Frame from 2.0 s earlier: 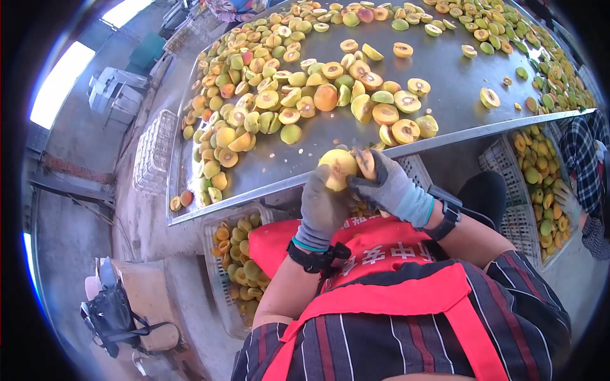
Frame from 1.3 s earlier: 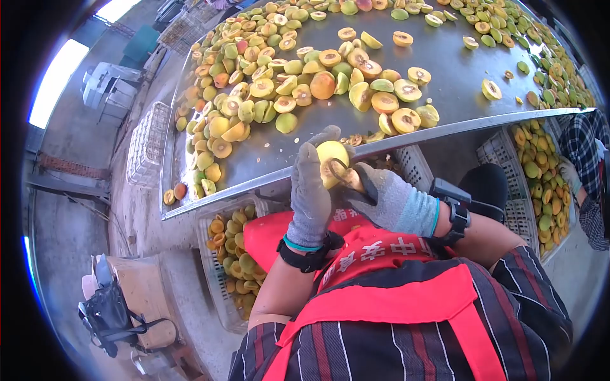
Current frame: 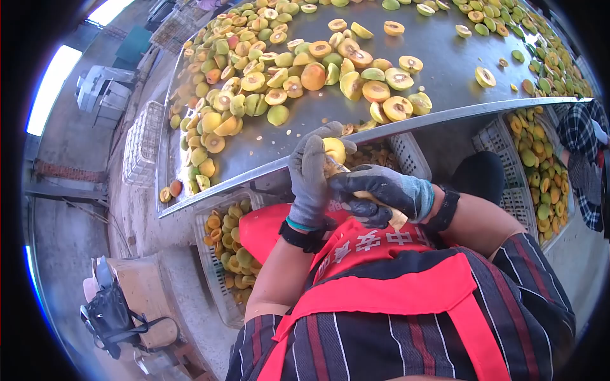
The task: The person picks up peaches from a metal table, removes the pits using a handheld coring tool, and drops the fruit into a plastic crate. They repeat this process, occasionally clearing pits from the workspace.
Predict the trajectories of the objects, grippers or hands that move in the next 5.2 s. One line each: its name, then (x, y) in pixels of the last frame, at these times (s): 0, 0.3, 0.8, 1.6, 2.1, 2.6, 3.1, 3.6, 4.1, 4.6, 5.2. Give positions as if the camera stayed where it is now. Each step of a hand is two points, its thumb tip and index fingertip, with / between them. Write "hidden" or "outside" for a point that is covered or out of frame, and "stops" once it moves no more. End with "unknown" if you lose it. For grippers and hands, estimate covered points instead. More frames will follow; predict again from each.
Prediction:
wooden-handled coring tool: (364, 193) (368, 188) (403, 180) (363, 164) (345, 170) (348, 187) (354, 190) (369, 199) (383, 183) (412, 183) (380, 164)
yellow-green peach half: (333, 152) (327, 148) (233, 231) hidden hidden hidden hidden hidden hidden hidden hidden
green-skinned peach half: (278, 115) (278, 115) (278, 115) (299, 142) (322, 156) (332, 165) (341, 167) (337, 164) (224, 207) hidden hidden
yellow peach half: (378, 112) (378, 112) (378, 112) (378, 112) (378, 112) (378, 112) (378, 112) (378, 112) (378, 112) (381, 107) (341, 140)
left hand: (318, 137)/(339, 132) (304, 136)/(322, 123) (239, 190)/(227, 177) (273, 141)/(306, 122) (298, 146)/(321, 135) (327, 149)/(338, 155) (340, 151)/(350, 154) (316, 143)/(355, 143) (210, 196)/(220, 189) (384, 117)/(369, 108) (331, 144)/(342, 116)
right hand: (338, 182)/(344, 201) (351, 166)/(355, 189) (385, 174)/(392, 187) (347, 171)/(345, 165) (333, 187)/(331, 172) (331, 198)/(336, 197) (338, 204)/(348, 209) (345, 195)/(353, 211) (363, 185)/(373, 199) (395, 187)/(399, 192) (361, 148)/(353, 156)

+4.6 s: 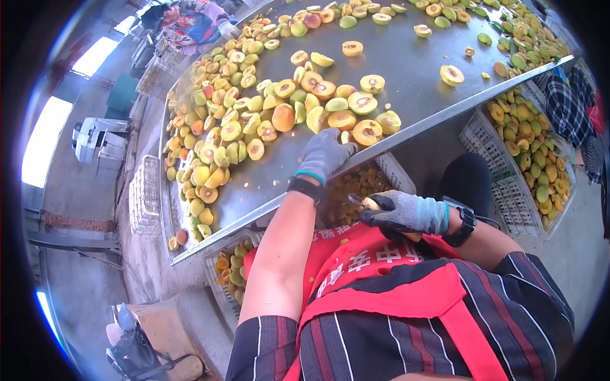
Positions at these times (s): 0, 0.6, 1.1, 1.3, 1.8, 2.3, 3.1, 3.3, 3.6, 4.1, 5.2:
wooden-handled coring tool: (381, 211) (340, 205) (334, 206) (332, 210) (333, 216) (328, 222) (346, 231) (372, 224) (387, 219) (413, 190) (333, 208)
yellow peach half: (346, 138) (300, 189) (288, 198) (290, 205) (297, 210) (303, 211) (288, 201) hidden hidden hidden hidden
yellow-orange peach half: (367, 132) (367, 132) (367, 132) (367, 132) (367, 132) (367, 132) (367, 132) (367, 132) (367, 132) (357, 135) (305, 202)
left hand: (350, 148)/(335, 141) (291, 196)/(299, 166) (277, 193)/(290, 172) (270, 195)/(292, 177) (276, 196)/(301, 182) (278, 197)/(305, 185) (267, 193)/(295, 183) (236, 238)/(237, 227) (314, 173)/(307, 149) (347, 130)/(348, 129) (282, 207)/(304, 176)
right hand: (363, 219)/(371, 222) (318, 194)/(316, 201) (316, 213)/(314, 202) (315, 218)/(318, 212) (313, 224)/(320, 223) (311, 237)/(317, 229) (328, 213)/(337, 241) (353, 214)/(359, 234) (371, 214)/(375, 230) (403, 175)/(398, 193) (324, 227)/(319, 201)

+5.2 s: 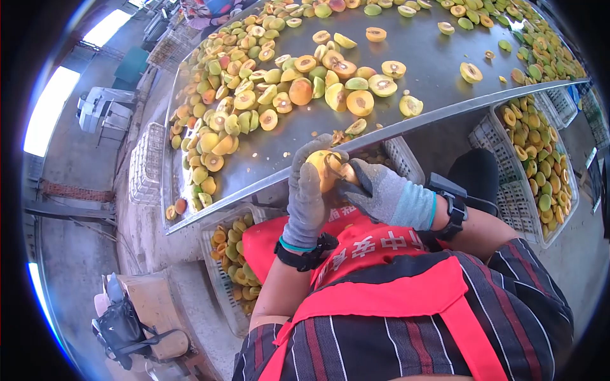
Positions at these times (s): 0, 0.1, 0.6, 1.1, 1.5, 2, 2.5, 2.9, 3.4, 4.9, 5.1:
wooden-handled coring tool: (352, 177) (353, 179) (347, 197) (360, 201) (399, 187) (420, 179) (390, 164) (355, 169) (346, 185) (361, 201) (362, 201)
yellow-orange peach half: (323, 169) (324, 170) (334, 180) (324, 170) (212, 219) hidden hidden hidden hidden hidden hidden
orange-fleshed peach half: (360, 103) (360, 103) (360, 103) (360, 103) (360, 103) (364, 97) (350, 138) (324, 160) (330, 169) stops
left hand: (302, 166)/(325, 141) (303, 165)/(325, 142) (321, 157)/(340, 154) (293, 154)/(327, 139) (224, 207)/(217, 197) (371, 113)/(365, 89) (340, 134)/(354, 124) (296, 153)/(318, 131) (314, 157)/(323, 142) (316, 147)/(337, 141) (307, 147)/(329, 137)
right hand: (341, 195)/(337, 169) (340, 199)/(336, 174) (338, 213)/(341, 201) (341, 185)/(346, 210) (382, 177)/(388, 198) (407, 172)/(406, 187) (376, 139)/(368, 155) (344, 180)/(343, 171) (336, 197)/(340, 192) (341, 182)/(349, 204) (341, 185)/(351, 205)

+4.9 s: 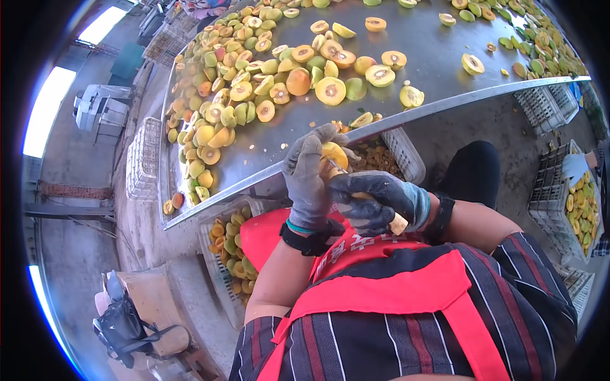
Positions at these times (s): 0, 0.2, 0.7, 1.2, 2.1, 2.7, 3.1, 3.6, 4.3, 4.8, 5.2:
wooden-handled coring tool: (362, 195) (363, 195) (360, 194) (376, 183) (395, 168) (373, 188) (374, 190) (351, 177) (341, 188) (340, 185) (345, 194)
orange-fleshed peach half: (333, 158) (332, 158) (333, 156) (225, 205) hidden hidden hidden hidden hidden hidden hidden
large yellow peach half: (330, 90) (330, 90) (330, 90) (330, 90) (323, 115) (316, 174) (320, 174) (316, 173) (319, 165) (320, 164) (325, 166)
left hand: (315, 138)/(336, 132) (305, 138)/(327, 128) (306, 136)/(330, 126) (213, 197)/(216, 183) (325, 115)/(322, 103) (301, 177)/(308, 148) (289, 167)/(316, 157) (289, 164)/(306, 146) (303, 152)/(312, 143) (313, 150)/(317, 144) (321, 148)/(329, 143)
right hand: (340, 175)/(349, 198) (341, 178)/(351, 199) (345, 175)/(348, 194) (360, 185)/(365, 193) (387, 146)/(385, 177) (360, 179)/(341, 176) (358, 160)/(361, 196) (339, 182)/(348, 188) (327, 203)/(324, 192) (330, 199)/(327, 188) (329, 203)/(329, 198)

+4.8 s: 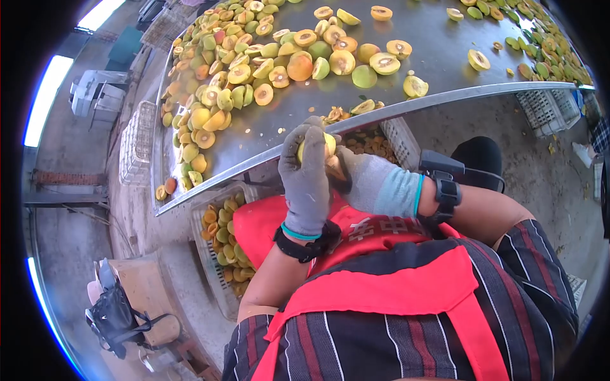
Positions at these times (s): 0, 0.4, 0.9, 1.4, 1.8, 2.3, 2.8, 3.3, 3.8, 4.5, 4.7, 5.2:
wooden-handled coring tool: (339, 171) (344, 182) (345, 182) (343, 181) (353, 182) (357, 187) (351, 185) (358, 182) (343, 177) (337, 181) (366, 174) (384, 166)
large yellow peach half: (320, 149) (325, 151) (325, 151) (329, 151) (329, 146) (335, 151) (336, 148) (343, 144) (328, 141) (293, 138) (219, 185) hidden
left hand: (314, 134)/(318, 127) (322, 132)/(330, 127) (322, 134)/(329, 126) (318, 133)/(326, 124) (311, 131)/(320, 118) (325, 127)/(334, 124) (321, 123)/(330, 121) (332, 120)/(340, 115) (317, 122)/(329, 116) (250, 127)/(281, 110) (215, 178)/(203, 162) (327, 78)/(310, 54)
right hand: (329, 186)/(326, 174) (327, 190)/(328, 185) (326, 194)/(333, 195) (324, 195)/(333, 202) (330, 182)/(341, 191) (334, 187)/(347, 201) (332, 193)/(342, 198) (334, 189)/(344, 191) (320, 191)/(329, 185) (318, 187)/(328, 194) (351, 158)/(358, 184) (374, 138)/(376, 177)

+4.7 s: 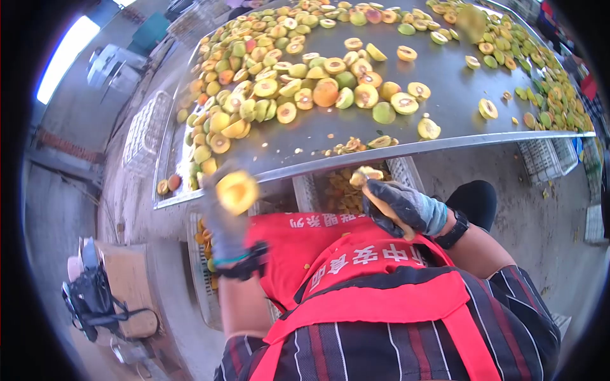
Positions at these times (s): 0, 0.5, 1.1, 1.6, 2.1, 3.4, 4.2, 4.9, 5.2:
wooden-handled coring tool: (383, 204) (397, 198) (388, 175) (371, 184) (364, 185) (359, 217) (371, 226) (376, 221) (341, 194)
pale green peach half: (345, 98) (346, 97) (354, 151) (337, 169) (341, 170) (357, 195) (360, 198) (286, 189) (299, 193)
left hand: (235, 184)/(223, 166) (353, 110)/(340, 83) (358, 137)/(362, 126) (312, 147)/(352, 151) (328, 156)/(343, 146) (369, 177)/(375, 179) (355, 182)/(374, 182) (260, 175)/(292, 163) (276, 172)/(303, 167)
right hand: (372, 188)/(374, 212) (392, 172)/(387, 208) (383, 168)/(378, 147) (361, 192)/(361, 180) (353, 193)/(352, 170) (351, 228)/(347, 224) (354, 237)/(367, 243) (360, 232)/(364, 230) (328, 208)/(325, 188)

